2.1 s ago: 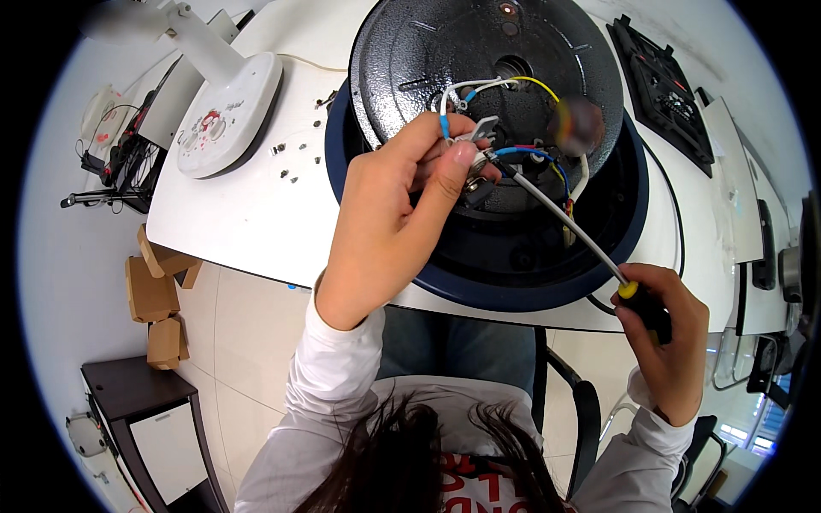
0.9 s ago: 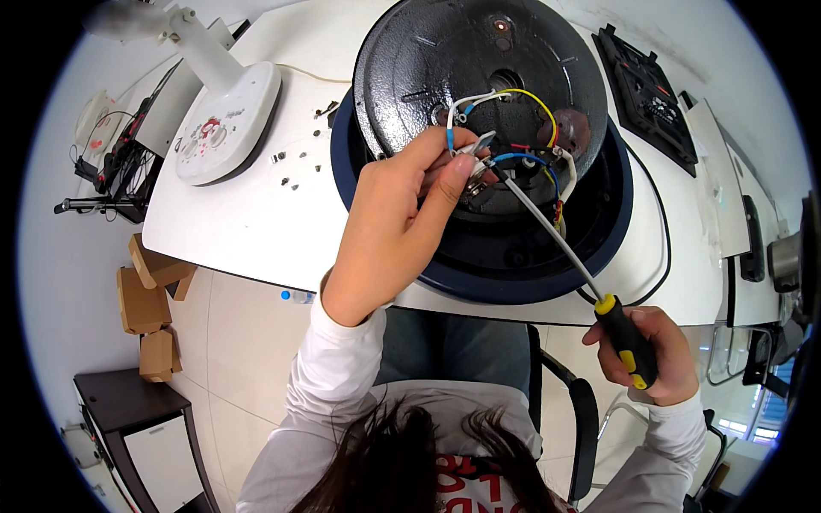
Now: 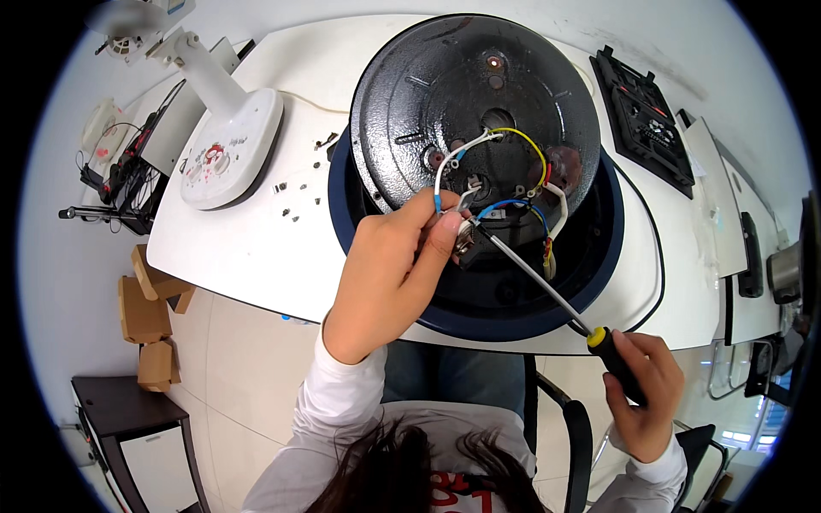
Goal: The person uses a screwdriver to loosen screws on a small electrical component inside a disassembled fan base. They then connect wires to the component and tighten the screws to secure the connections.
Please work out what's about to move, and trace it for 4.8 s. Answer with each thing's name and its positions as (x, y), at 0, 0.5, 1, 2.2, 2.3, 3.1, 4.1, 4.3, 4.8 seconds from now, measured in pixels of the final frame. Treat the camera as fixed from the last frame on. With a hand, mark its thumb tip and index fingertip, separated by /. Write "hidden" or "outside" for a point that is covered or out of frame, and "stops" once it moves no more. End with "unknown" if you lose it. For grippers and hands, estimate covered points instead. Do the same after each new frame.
screwdriver with black and yellow handle: (593, 333) (577, 344) (579, 338) (595, 319) (595, 319) (590, 325) (592, 333) (591, 336) (589, 340)
small metal thermostat switch: (466, 227) (462, 225) (458, 219) (461, 222) (461, 222) (460, 220) (465, 215) (446, 214) (443, 204)
long white wire with blue-sleeved ring terminal: (448, 159) (446, 158) (441, 155) (441, 156) (441, 156) (442, 154) (445, 153) (444, 145) (440, 144)
small silver screw: (475, 222) (475, 217) (470, 214) (472, 219) (472, 219) (473, 217) (485, 224) (489, 237) (489, 237)
left hand: (454, 217)/(456, 214) (451, 216)/(454, 211) (449, 207)/(451, 206) (450, 207)/(452, 205) (450, 207)/(452, 205) (446, 208)/(456, 207) (450, 212)/(457, 203) (450, 221)/(455, 207) (442, 211)/(443, 192)
right hand: (617, 372)/(612, 336) (598, 380)/(591, 355) (596, 391)/(592, 345) (605, 360)/(621, 325) (603, 362)/(621, 324) (592, 367)/(606, 325) (591, 374)/(601, 337) (591, 376)/(601, 339) (590, 378)/(599, 345)

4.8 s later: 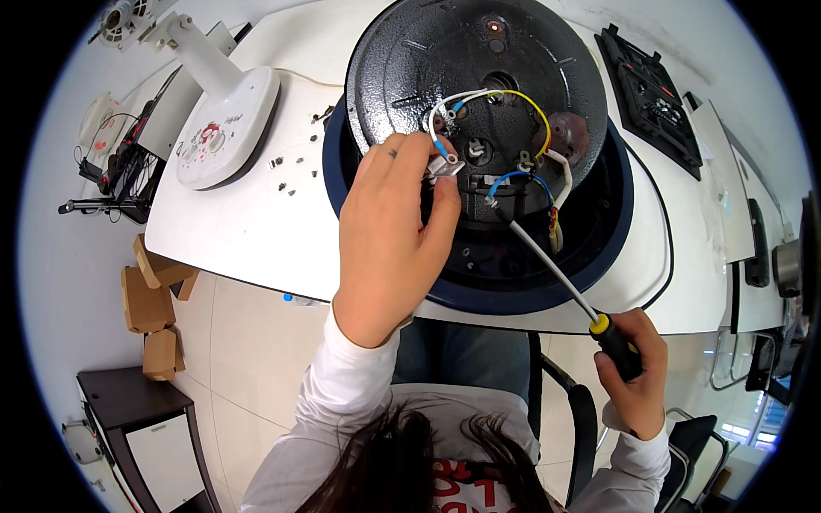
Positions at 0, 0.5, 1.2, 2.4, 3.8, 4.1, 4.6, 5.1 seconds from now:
screwdriver with black and yellow handle: (597, 319) (599, 322) (594, 322) (588, 321) (618, 199) (608, 189) (629, 191) (677, 214)
small metal thermostat switch: (443, 171) (457, 183) (462, 187) (508, 251) stops
blue wire with ring terminal: (518, 173) (518, 173) (518, 173) (518, 176) (536, 183) (537, 185) (543, 189) hidden
long white wire with blue-sleeved ring terminal: (437, 104) (449, 116) (447, 108) stops
small silver screw: (493, 201) (493, 201) (493, 201) (487, 211) (529, 238) (532, 243) (548, 240) (609, 241)
left hand: (441, 177)/(442, 157) (456, 192)/(461, 175) (453, 193)/(449, 179) (473, 224)/(486, 198) (503, 238)/(519, 215) (507, 243)/(524, 219) (522, 235)/(535, 216) (576, 231)/(596, 215)
right hand: (597, 360)/(607, 325) (598, 364)/(607, 327) (596, 363)/(605, 328) (590, 361)/(599, 325) (545, 238)/(580, 220) (540, 244)/(569, 209) (551, 241)/(579, 199) (608, 244)/(634, 224)

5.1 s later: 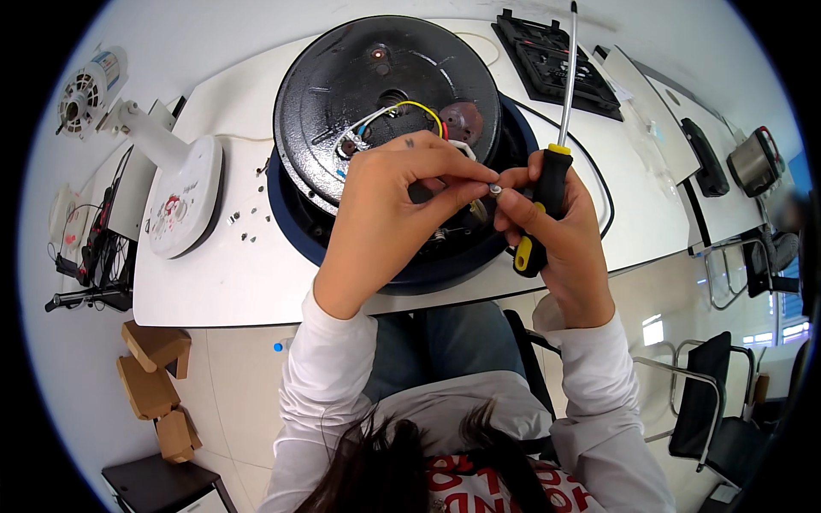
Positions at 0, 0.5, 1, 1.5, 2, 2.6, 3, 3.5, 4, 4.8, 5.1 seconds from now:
screwdriver with black and yellow handle: (561, 146) (590, 155) (613, 155) (616, 165) (613, 174) (590, 171) (602, 154) (585, 148) (637, 174) (619, 194) (619, 194)
blue wire with ring terminal: hidden hidden hidden hidden hidden hidden (448, 185) (428, 176) (419, 174) stops
small silver screw: (495, 189) (517, 178) (532, 173) (538, 171) (540, 184) (544, 196) hidden hidden hidden hidden hidden
left hand: (472, 193)/(484, 174) (499, 185)/(497, 170) (516, 188)/(510, 180) (528, 178)/(518, 175) (526, 193)/(522, 181) (519, 203)/(518, 188) (422, 196)/(427, 182) (392, 188)/(402, 175) (384, 187)/(389, 170) (392, 192)/(394, 175) (388, 210)/(390, 187)
right hand: (502, 193)/(528, 171) (523, 187)/(552, 168) (535, 183)/(580, 159) (532, 180)/(584, 163) (545, 190)/(575, 176) (556, 200)/(560, 188) (572, 172)/(584, 167) (570, 173)/(582, 160) (633, 187)/(639, 184) (572, 201)/(561, 180) (501, 257)/(479, 240)

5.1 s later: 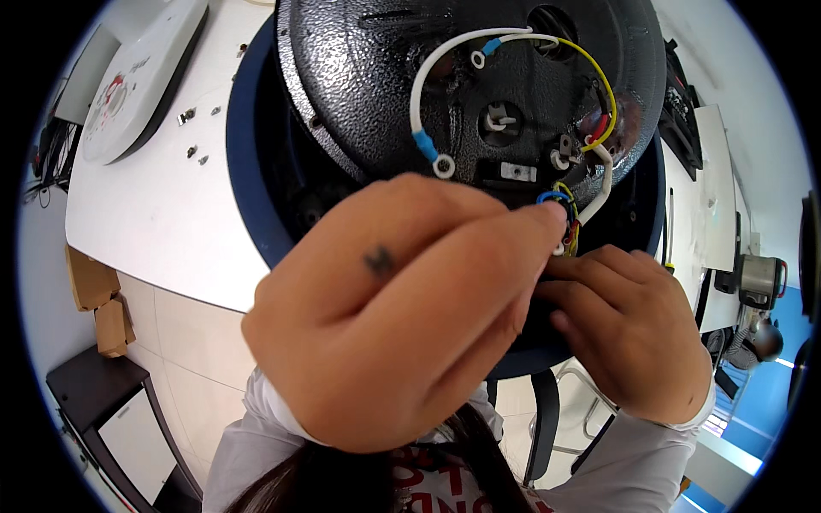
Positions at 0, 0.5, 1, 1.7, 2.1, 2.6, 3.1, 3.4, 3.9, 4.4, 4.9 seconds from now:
small metal thermostat switch: hidden hidden hidden (530, 273) (642, 171) (541, 110) (536, 130) (542, 136) (540, 133) (528, 138) (516, 141)
blue wire with ring terminal: (549, 195) (551, 190) (559, 193) (554, 204) (561, 203) (545, 225) (550, 227) (549, 226) (555, 225) (560, 217) (520, 209)
left hand: (479, 235)/(521, 212) (448, 254)/(488, 211) (469, 239)/(515, 199) (452, 253)/(498, 226) (501, 259)/(529, 236) (513, 306)/(538, 290) (520, 308)/(544, 296) (521, 306)/(542, 298) (528, 291)/(553, 280) (502, 260)/(525, 241) (400, 186)/(389, 124)
right hand: (566, 324)/(554, 293) (564, 320)/(546, 289) (551, 301)/(521, 272) (621, 306)/(578, 283) (683, 207)/(694, 163) (581, 117)/(574, 73) (579, 121)/(581, 95) (596, 128)/(600, 106) (586, 137)/(586, 104) (575, 151)/(570, 127) (570, 156)/(567, 136)

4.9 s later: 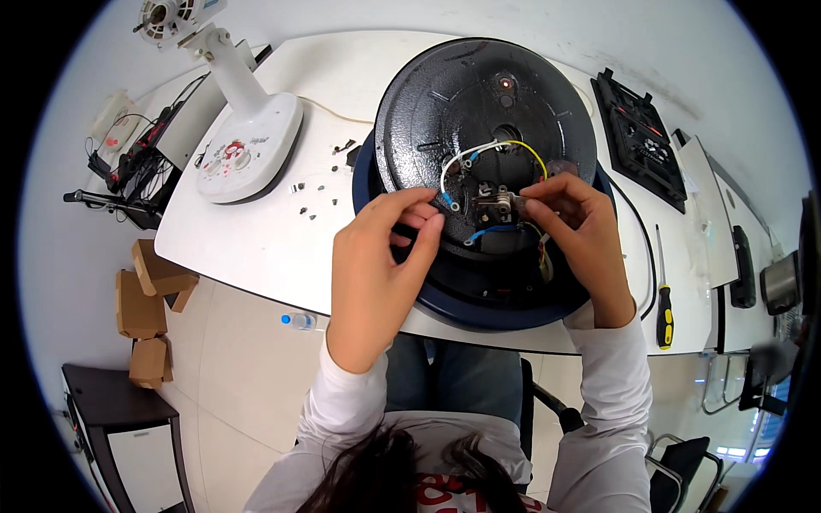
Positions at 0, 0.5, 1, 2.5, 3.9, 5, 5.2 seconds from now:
small metal thermostat switch: (500, 204) (484, 205) (479, 217) (473, 213) (468, 214) (471, 216) (474, 231)
blue wire with ring terminal: (498, 228) (498, 228) (498, 228) (504, 202) (490, 227) (487, 223) (493, 215)
left hand: (436, 222)/(431, 194) (460, 185)/(456, 178) (467, 203)/(460, 194) (456, 199)/(449, 192) (451, 204)/(444, 200) (455, 206)/(446, 202) (460, 216)/(451, 212)
right hand: (527, 203)/(525, 193) (511, 200)/(502, 188) (505, 209)/(495, 198) (510, 206)/(501, 188) (502, 230)/(505, 218) (496, 220)/(502, 201) (496, 223)/(499, 211)

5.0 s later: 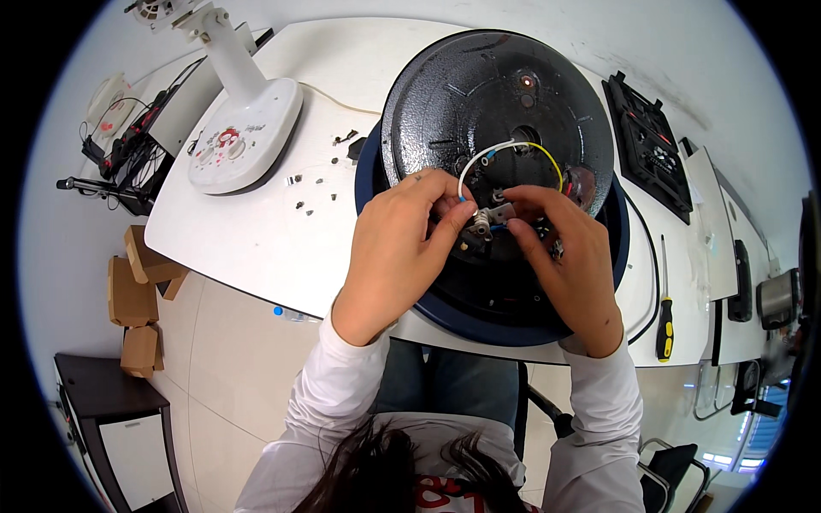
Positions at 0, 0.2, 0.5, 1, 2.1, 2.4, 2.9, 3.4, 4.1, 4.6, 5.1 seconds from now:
small metal thermostat switch: (484, 222) (486, 238) (482, 223) (483, 217) (476, 211) (477, 211) (475, 209) (469, 206) (477, 203) stops
blue wire with ring terminal: (499, 230) (505, 221) (515, 209) (515, 209) (515, 209) (515, 209) (515, 209) (497, 205) (603, 255) (502, 216) (517, 207)
long white wire with blue-sleeved ring terminal: (473, 160) (482, 168) (472, 161) (473, 158) (460, 154) (462, 152) (460, 148) stops
short white wire with blue-sleeved ring terminal: (490, 155) (490, 155) (490, 155) (491, 155) (498, 187) (500, 190) (483, 147) stops
left hand: (467, 209)/(458, 204) (472, 220)/(461, 215) (470, 211)/(460, 208) (466, 205)/(458, 200) (459, 196)/(446, 193) (466, 200)/(447, 202) (463, 195)/(449, 197) (457, 188)/(441, 193) (462, 189)/(450, 187) (460, 188)/(449, 185) (457, 188)/(445, 190)
right hand: (510, 227)/(518, 208) (509, 231)/(513, 217) (528, 203)/(527, 189) (535, 152)/(530, 141) (511, 182)/(515, 172) (507, 184)/(511, 173) (534, 183)/(539, 170) (520, 220)/(517, 199) (581, 260)/(580, 245) (520, 224)/(521, 216) (553, 238)/(550, 216)

